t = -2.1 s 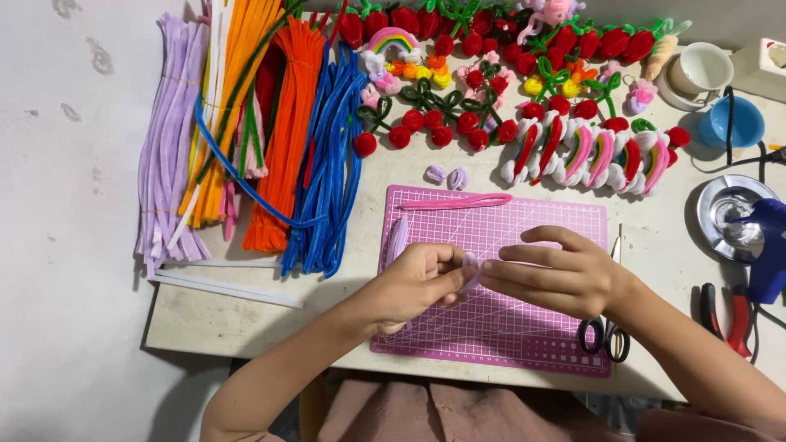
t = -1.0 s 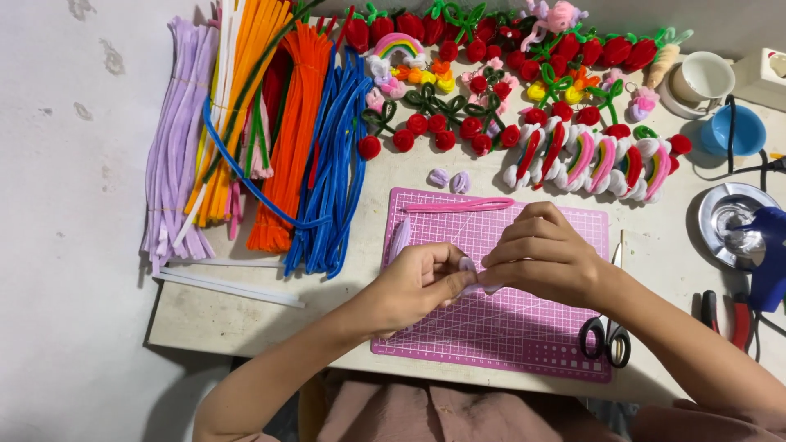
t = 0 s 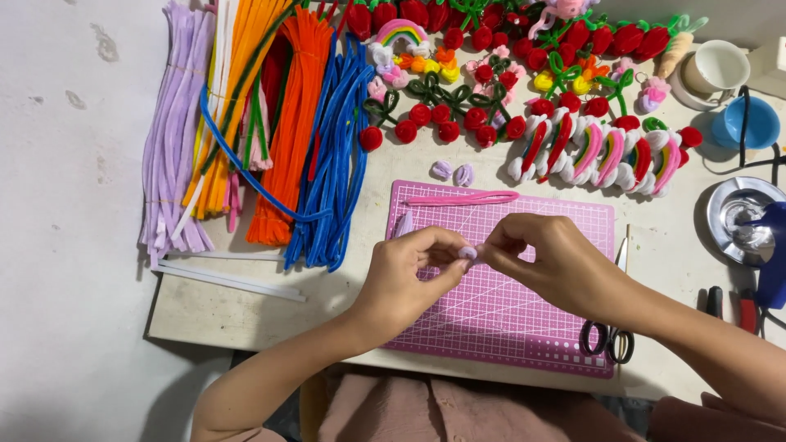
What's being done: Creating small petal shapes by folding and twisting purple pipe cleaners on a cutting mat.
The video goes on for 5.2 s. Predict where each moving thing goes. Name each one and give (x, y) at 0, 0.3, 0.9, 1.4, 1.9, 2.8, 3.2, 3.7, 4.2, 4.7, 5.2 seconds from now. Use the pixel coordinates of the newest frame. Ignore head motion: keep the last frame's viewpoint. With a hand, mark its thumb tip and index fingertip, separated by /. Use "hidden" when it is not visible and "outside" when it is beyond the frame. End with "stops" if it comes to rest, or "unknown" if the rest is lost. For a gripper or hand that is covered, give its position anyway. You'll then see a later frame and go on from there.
small folded purple pipe cleaner petal: (469, 253) (465, 239) (475, 242) (474, 260) (471, 228) (476, 239) (470, 228) (473, 224) (463, 225) (469, 225) (459, 242)
left hand: (469, 265)/(470, 247) (462, 248)/(460, 231) (473, 254)/(468, 226) (475, 277)/(473, 237) (477, 239)/(478, 207) (479, 245)/(485, 236) (470, 232)/(453, 217) (473, 232)/(472, 220) (466, 224)/(463, 225) (465, 227)/(465, 227) (458, 228)/(463, 227)
right hand: (485, 255)/(491, 263) (485, 234)/(468, 243) (482, 247)/(478, 244) (484, 269)/(483, 266) (476, 258)/(478, 228) (483, 228)/(497, 209) (471, 232)/(466, 215) (481, 227)/(487, 214) (479, 233)/(484, 246) (474, 231)/(489, 260) (462, 252)/(474, 271)

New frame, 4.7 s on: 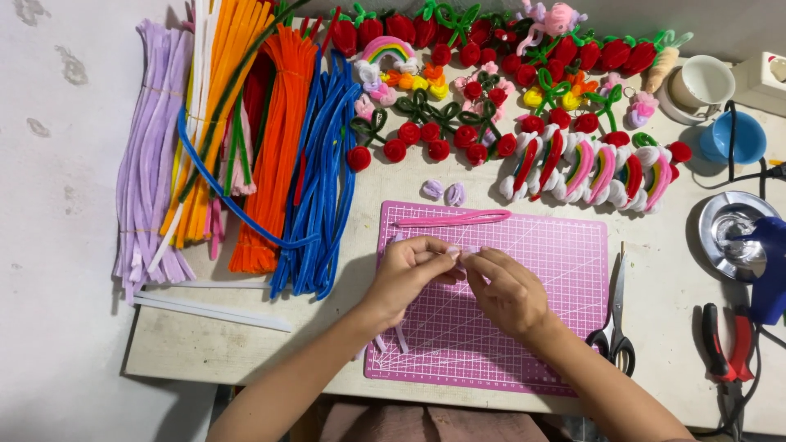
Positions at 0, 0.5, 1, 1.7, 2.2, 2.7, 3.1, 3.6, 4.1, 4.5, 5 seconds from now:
small folded purple pipe cleaner petal: (462, 253) (451, 269) (452, 263) (457, 250) (462, 262) (468, 254) (465, 260) (463, 257) (459, 263) (465, 255) (467, 254)
left hand: (458, 254)/(458, 253) (450, 254)/(455, 252) (443, 247)/(451, 250) (451, 254)/(449, 249) (458, 262)/(461, 260) (467, 268)/(467, 241) (464, 266)/(464, 248) (460, 263)/(461, 249) stops
right hand: (467, 259)/(483, 290) (455, 280)/(468, 300) (468, 269)/(487, 296) (468, 259)/(473, 253) (462, 267)/(463, 251) (471, 263)/(466, 264) (464, 268)/(465, 270) (462, 265)/(463, 253) (455, 269)/(455, 251) (473, 261)/(453, 261) (472, 256)/(470, 247)

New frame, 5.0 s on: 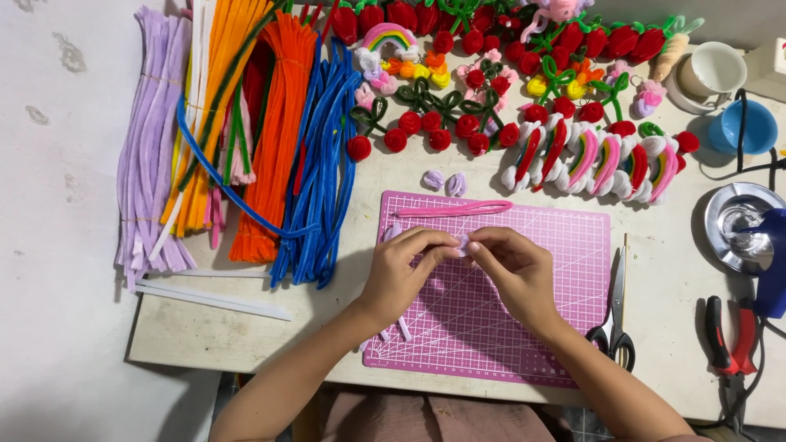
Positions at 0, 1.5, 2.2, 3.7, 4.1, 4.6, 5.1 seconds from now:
small folded purple pipe cleaner petal: (464, 243) (460, 244) (459, 247) (456, 244) (458, 242) (477, 218) (473, 184)
short purple pipe cleaner strip: hidden hidden hidden hidden hidden (396, 307) (387, 280)
left hand: (458, 247)/(461, 241) (459, 249)/(453, 241) (458, 251)/(459, 250) (449, 239)/(448, 235) (457, 244)/(452, 244) (432, 220)/(429, 217) (406, 213)/(404, 215)
right hand: (470, 246)/(467, 237) (461, 245)/(459, 242) (454, 250)/(461, 255) (457, 248)/(457, 238) (453, 247)/(449, 247) (483, 225)/(484, 220) (482, 195)/(485, 188)

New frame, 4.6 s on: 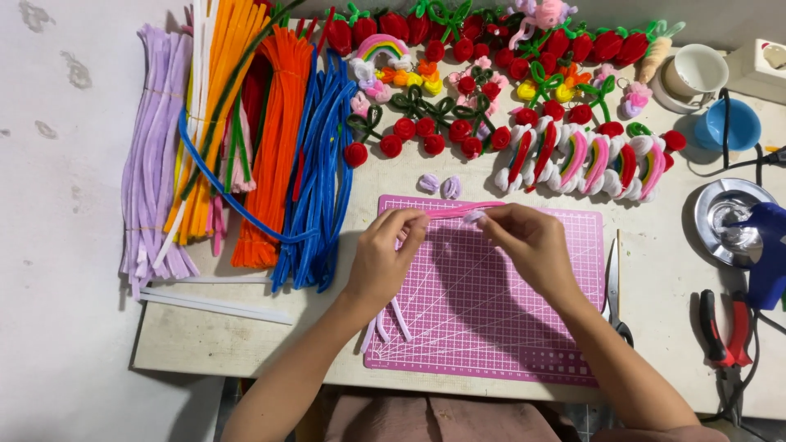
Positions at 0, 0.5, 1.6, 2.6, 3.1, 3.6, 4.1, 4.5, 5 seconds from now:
small folded purple pipe cleaner petal: (473, 217) (469, 185) stops
short purple pipe cleaner strip: (397, 307) (387, 281) (405, 283) (458, 270) (468, 262) (447, 251) (454, 252) (457, 252) (451, 250)
left hand: (429, 221)/(426, 218) (404, 214)/(402, 217) (407, 248)/(404, 236) (447, 255)/(448, 240) (461, 260)/(466, 248) (440, 243)/(438, 227) (448, 251)/(452, 236) (456, 261)/(457, 235) (450, 249)/(429, 221)
right hand: (479, 225)/(481, 219) (478, 196)/(481, 189) (424, 305)/(410, 303) (467, 251)/(465, 244) (489, 240)/(499, 218) (483, 253)/(480, 235) (477, 258)/(464, 249) (477, 261)/(463, 252) (464, 263)/(462, 245)

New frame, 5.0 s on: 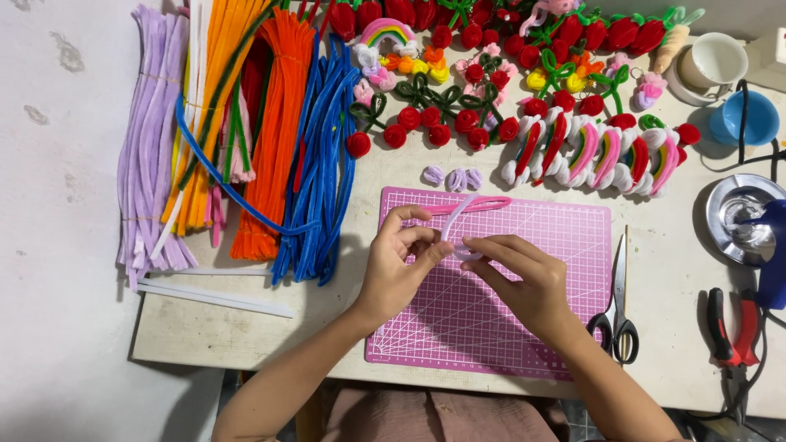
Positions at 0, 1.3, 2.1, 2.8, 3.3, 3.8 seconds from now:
short purple pipe cleaner strip: (452, 246) (464, 260) (472, 265) (458, 261) (453, 255) (454, 243)
left hand: (451, 244)/(430, 216) (460, 265)/(445, 245) (464, 269)/(455, 249) (457, 254)/(461, 234) (451, 254)/(445, 227) (450, 249)/(437, 222)
right hand: (466, 258)/(464, 240) (480, 241)/(474, 238) (477, 252)/(474, 246) (487, 247)/(474, 240) (490, 239)/(476, 233) (470, 264)/(460, 260)

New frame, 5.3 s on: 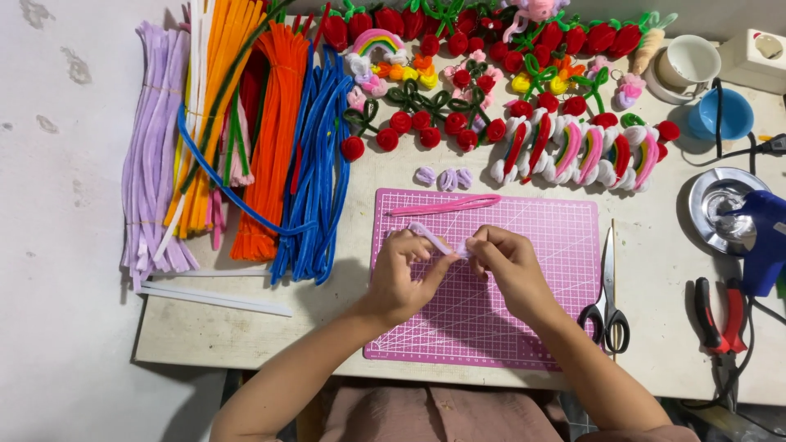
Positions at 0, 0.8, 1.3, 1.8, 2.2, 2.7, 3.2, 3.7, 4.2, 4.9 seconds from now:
short purple pipe cleaner strip: (450, 250) (447, 257) (444, 250) (449, 245) (443, 240) (452, 233) (448, 254) (441, 248) (459, 262) (445, 259)
left hand: (450, 258)/(427, 259) (452, 277)/(442, 281) (445, 250)/(415, 245) (458, 257)/(417, 227) (446, 254)/(420, 203) (447, 240)/(451, 229) (449, 249)/(448, 222) (449, 250)/(450, 233) (450, 257)/(467, 249) (442, 253)/(447, 250)
right hand: (467, 239)/(473, 262) (464, 246)/(473, 262) (465, 249)/(461, 250) (464, 246)/(462, 274) (469, 240)/(465, 231) (468, 239)/(459, 236) (460, 242)/(456, 243) (464, 243)/(462, 241) (464, 263)/(461, 277) (453, 253)/(453, 259)

